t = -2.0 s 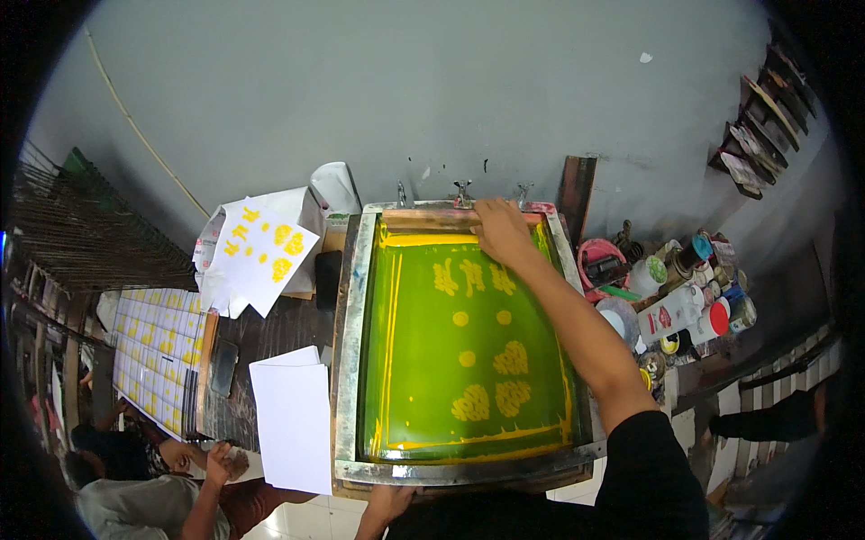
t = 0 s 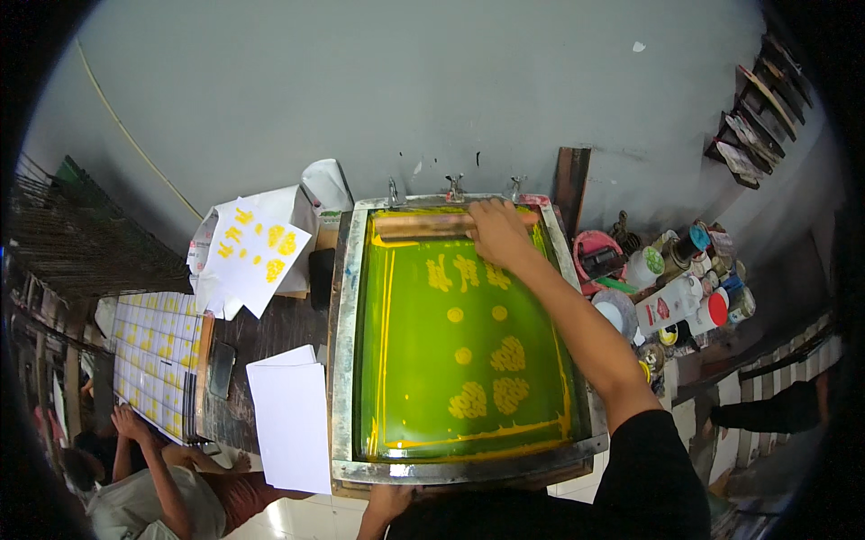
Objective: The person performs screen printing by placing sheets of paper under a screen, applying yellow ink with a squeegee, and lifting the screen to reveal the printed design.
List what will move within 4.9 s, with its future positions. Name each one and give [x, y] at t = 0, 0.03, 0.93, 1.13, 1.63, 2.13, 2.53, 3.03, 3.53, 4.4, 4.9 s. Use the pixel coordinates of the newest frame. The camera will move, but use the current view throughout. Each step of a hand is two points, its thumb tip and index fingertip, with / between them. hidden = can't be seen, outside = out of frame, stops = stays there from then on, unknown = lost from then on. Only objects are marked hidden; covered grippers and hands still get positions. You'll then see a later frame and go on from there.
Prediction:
wooden squeegee: [454, 224] [454, 222] [460, 208] [461, 215] [448, 226] [455, 208] [468, 206] [464, 219] [451, 213] [455, 219] [475, 373]
right hand: [474, 231]/[476, 215] [473, 230]/[475, 212] [478, 219]/[478, 203] [479, 225]/[481, 208] [467, 232]/[468, 215] [470, 217]/[472, 200] [483, 219]/[487, 201] [482, 227]/[487, 214] [468, 221]/[470, 206] [462, 230]/[460, 206] [485, 380]/[487, 364]

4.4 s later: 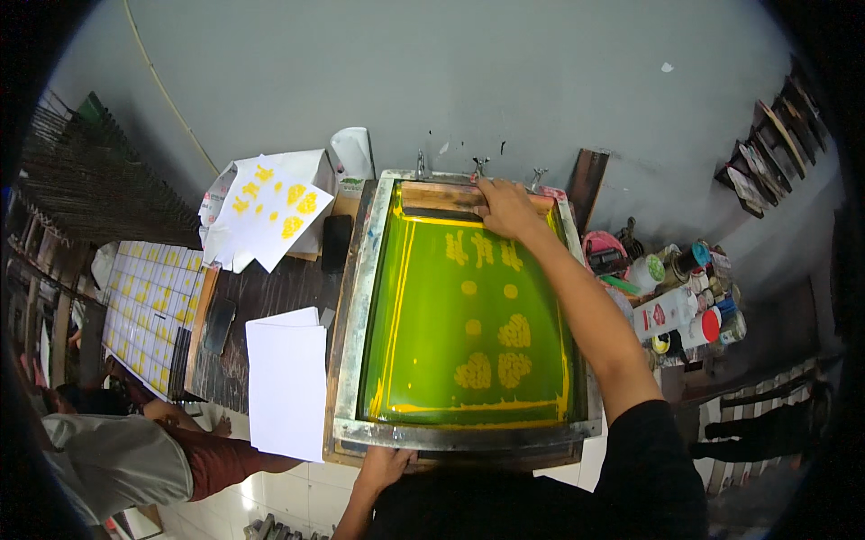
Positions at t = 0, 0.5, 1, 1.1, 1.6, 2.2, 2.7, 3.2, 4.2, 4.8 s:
wooden squeegee: [476, 200] [484, 345] [521, 312] [567, 185] hidden hidden hidden hidden hidden hidden
green printing screen with metal frame: [473, 305] [473, 306] [491, 290] [500, 225] [521, 133] [527, 130] [514, 129] [525, 127] [504, 132] [482, 120]
white paper sheet: [286, 389] [286, 389] [286, 389] [286, 389] [288, 386] [340, 403] [373, 395] [338, 385] [401, 368] [441, 367]
left hand: [413, 440]/[413, 447] [417, 433]/[413, 447] [418, 384]/[425, 404] [413, 326]/[416, 343] [323, 455]/[317, 412] [396, 474]/[399, 453] [421, 464]/[435, 414] [378, 464]/[388, 446] [453, 337]/[441, 295] unknown
right hand: [481, 212]/[482, 188] [492, 352]/[497, 337] [552, 345]/[576, 323] [609, 224]/[634, 185] [601, 67]/[622, 40] [601, 47]/[621, 27] [606, 51]/[620, 37] [602, 25]/[619, 15] [597, 37]/[612, 27] [621, 5]/[609, 2]

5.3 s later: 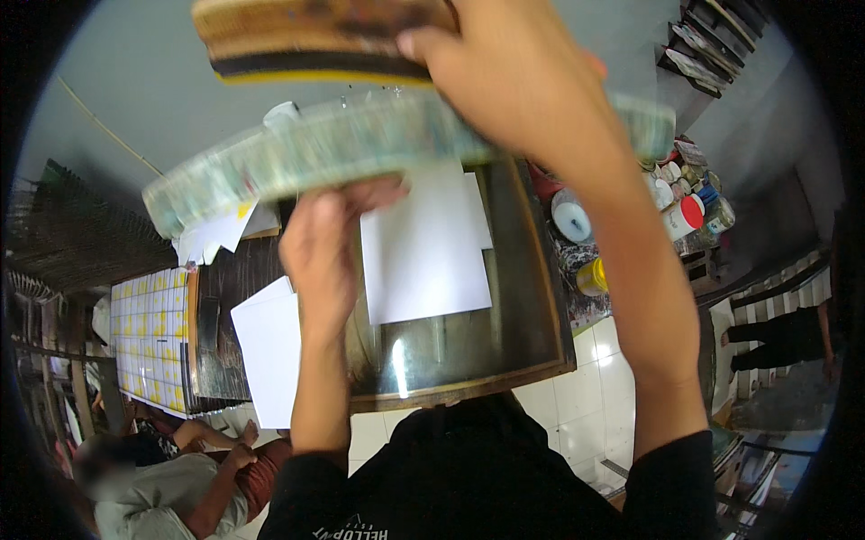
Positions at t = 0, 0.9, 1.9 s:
wooden squeegee: [392, 34] [433, 304] [408, 123]
green printing screen with metal frame: [406, 142] [424, 234] [425, 238]
left hand: [337, 211]/[365, 179] [395, 381]/[415, 376] [392, 398]/[411, 395]
right hand: [439, 41]/[454, 20] [438, 317]/[439, 290] [408, 131]/[416, 114]

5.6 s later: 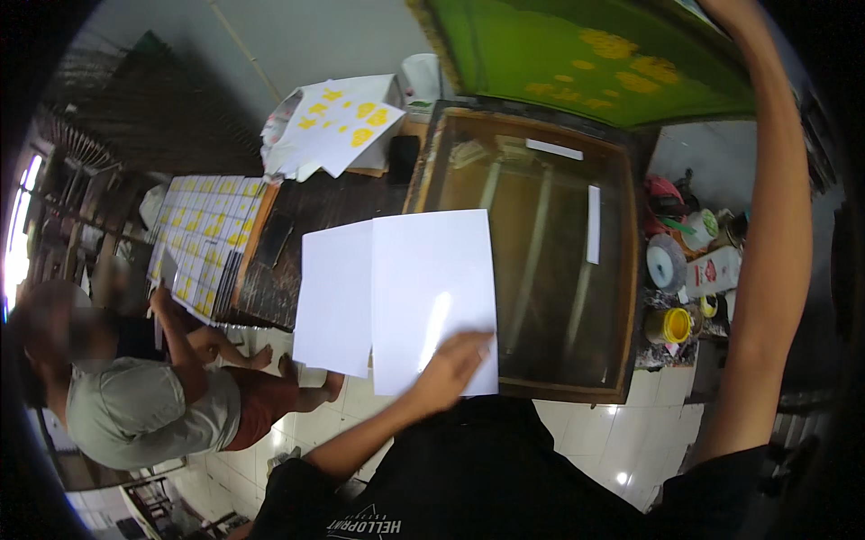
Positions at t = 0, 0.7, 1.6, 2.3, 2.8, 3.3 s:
wooden squeegee: hidden hidden [540, 272] [534, 241] [540, 133] [547, 120]
green printing screen with metal frame: [588, 61] [586, 51] [541, 230] [533, 227] stops
white paper sheet: [432, 300] [526, 240] hidden hidden hidden hidden
left hand: [484, 358]/[488, 336] [584, 217]/[572, 179] [477, 351]/[488, 355] [467, 364]/[487, 367] [459, 376]/[459, 389] [460, 369]/[481, 375]
right hand: outside outside [550, 297]/[567, 263] [537, 253]/[543, 234] [542, 146]/[545, 122] [548, 126]/[554, 110]

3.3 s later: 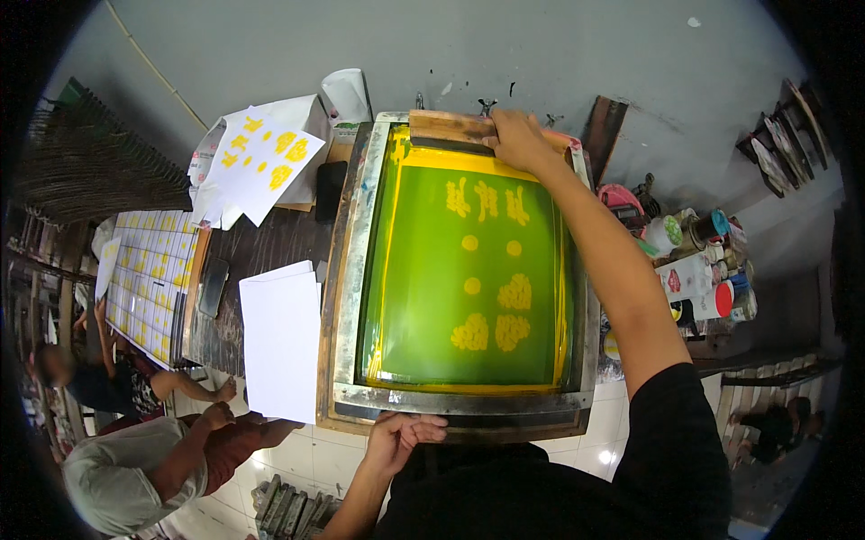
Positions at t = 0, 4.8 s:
green printing screen with metal frame: [470, 263] [543, 68]
white paper sheet: [281, 346] [463, 265]
left hand: [408, 419]/[431, 423] [539, 232]/[521, 183]

